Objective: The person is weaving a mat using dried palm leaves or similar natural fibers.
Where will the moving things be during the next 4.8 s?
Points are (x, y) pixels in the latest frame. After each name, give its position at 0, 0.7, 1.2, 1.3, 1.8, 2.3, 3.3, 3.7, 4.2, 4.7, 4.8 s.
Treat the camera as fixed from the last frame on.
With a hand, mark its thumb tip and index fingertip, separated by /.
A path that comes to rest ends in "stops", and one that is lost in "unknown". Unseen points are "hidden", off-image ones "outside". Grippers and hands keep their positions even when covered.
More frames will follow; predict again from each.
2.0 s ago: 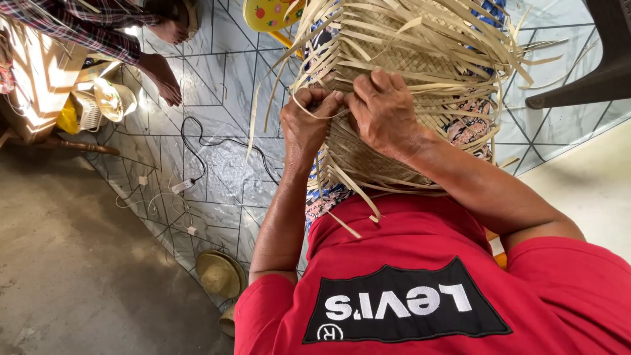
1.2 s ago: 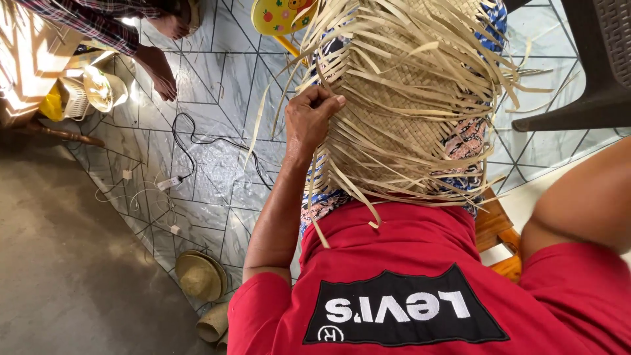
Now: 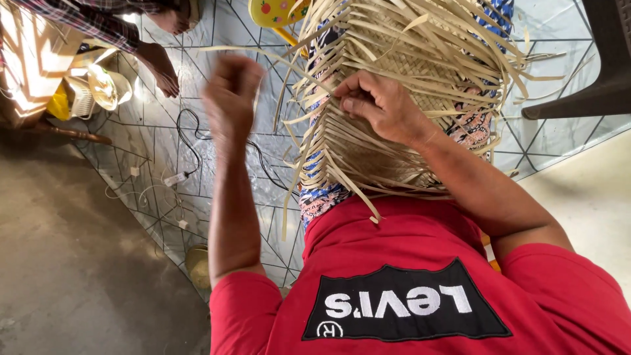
left hand: (252, 74)/(251, 70) (316, 105)/(311, 98) (282, 94)/(266, 86) (277, 90)/(263, 86) (334, 94)/(330, 91) (321, 87)/(311, 89) (326, 97)/(320, 97) (326, 100)/(326, 104) stops
right hand: (345, 105)/(340, 95) (343, 87)/(341, 82) (335, 82)/(340, 92) (335, 82)/(338, 88) (332, 86)/(345, 84) (284, 267)/(274, 265) (345, 90)/(341, 85) (339, 105)/(351, 103) (341, 80)/(349, 85) (322, 84)/(326, 77) (325, 81)/(328, 79)

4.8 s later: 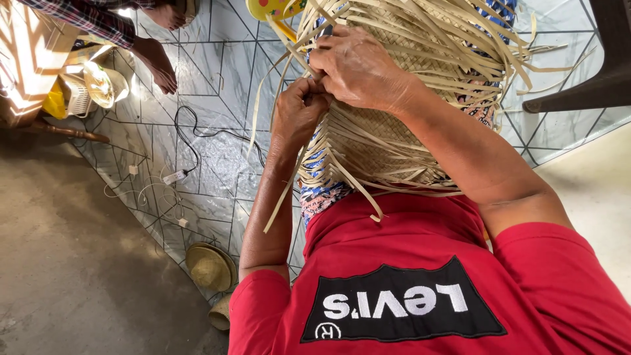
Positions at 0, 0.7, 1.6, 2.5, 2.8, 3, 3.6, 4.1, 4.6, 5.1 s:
left hand: (327, 100)/(325, 98) (328, 90)/(324, 95) (329, 95)/(328, 99) (329, 87)/(329, 90) (328, 87)/(327, 91) (330, 85)/(327, 78) (328, 92)/(328, 95) (334, 91)/(322, 88) (331, 91)/(321, 89) (332, 93)/(317, 92)
right hand: (323, 78)/(326, 75) (346, 100)/(348, 95) (320, 72)/(326, 74) (356, 95)/(359, 91) (355, 107)/(363, 106) (344, 94)/(343, 81) (349, 104)/(363, 100) (286, 47)/(308, 54) outside (341, 75)/(338, 71)

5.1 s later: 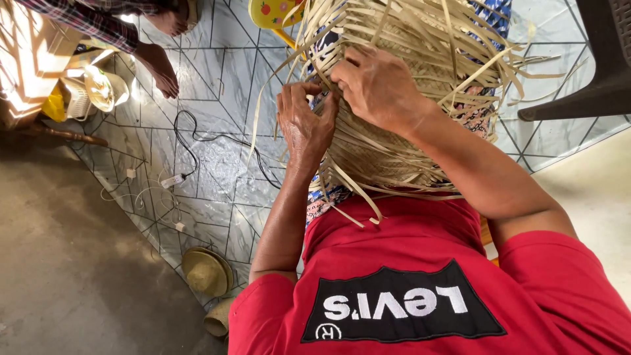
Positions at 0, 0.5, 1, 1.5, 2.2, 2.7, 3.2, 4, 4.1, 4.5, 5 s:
left hand: (334, 95)/(319, 94) (337, 100)/(316, 91) (336, 97)/(327, 97) (333, 92)/(326, 103) (333, 99)/(326, 97) (321, 97)/(319, 100) (322, 103)/(326, 100) (320, 103)/(321, 104) (323, 108)/(320, 109) (323, 110)/(318, 100) (325, 96)/(321, 94)
right hand: (343, 78)/(340, 74) (330, 80)/(340, 83) (354, 78)/(352, 78) (313, 177)/(306, 181) (347, 91)/(348, 87) (345, 86)/(345, 77) (337, 93)/(352, 99) (335, 104)/(344, 108) stops

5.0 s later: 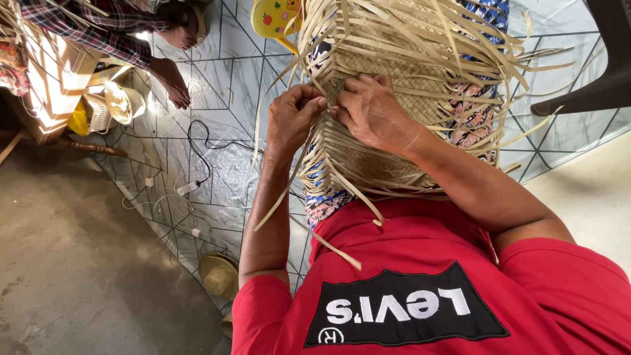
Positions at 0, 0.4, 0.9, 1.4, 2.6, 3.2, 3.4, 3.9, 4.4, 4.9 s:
left hand: (324, 102)/(321, 100) (323, 105)/(320, 105) (322, 104)/(320, 103) (325, 100)/(324, 101) (331, 108)/(324, 109) (324, 99)/(324, 99) (322, 95)/(323, 100) (306, 99)/(312, 99) (311, 102)/(308, 113) (322, 102)/(315, 101)
right hand: (331, 106)/(346, 111) (326, 79)/(319, 76) (302, 75)/(309, 76) (336, 115)/(340, 116) (307, 74)/(307, 86) (338, 107)/(342, 98) (340, 104)/(346, 97) (329, 84)/(334, 80) (326, 85)/(327, 90) (324, 86)/(330, 81)

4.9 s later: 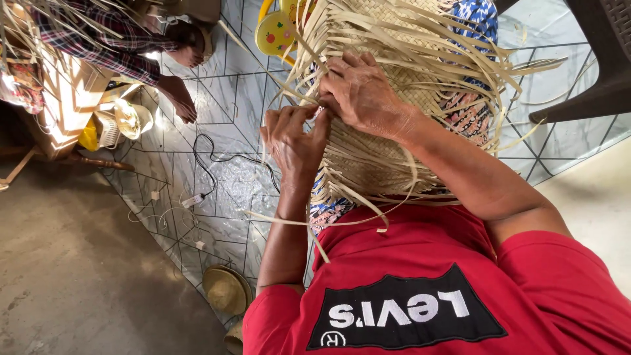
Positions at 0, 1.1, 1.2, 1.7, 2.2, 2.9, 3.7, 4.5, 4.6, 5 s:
right hand: (326, 96)/(331, 92) (324, 142)/(325, 139) (336, 111)/(344, 112) (322, 92)/(324, 88) (303, 92)/(306, 92) (335, 123)/(337, 121) (311, 93)/(320, 95) (331, 131)/(333, 132) (328, 133)/(333, 140) (346, 116)/(360, 115)

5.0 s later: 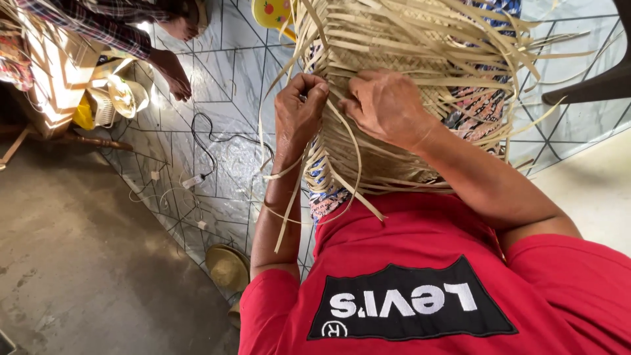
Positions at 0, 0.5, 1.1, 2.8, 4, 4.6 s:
partly woven palm-leaf mat: (394, 93) (398, 94) (398, 96) (385, 91) (388, 86) (363, 95)
left hand: (322, 89)/(326, 91) (320, 91)/(317, 96) (331, 91)/(328, 86) (334, 83)/(328, 94) (263, 151)/(266, 156) (298, 108)/(295, 106)
right hand: (347, 103)/(362, 101) (275, 62)/(286, 77) (330, 65)/(340, 68) outside (345, 122)/(327, 120) (361, 85)/(341, 90)

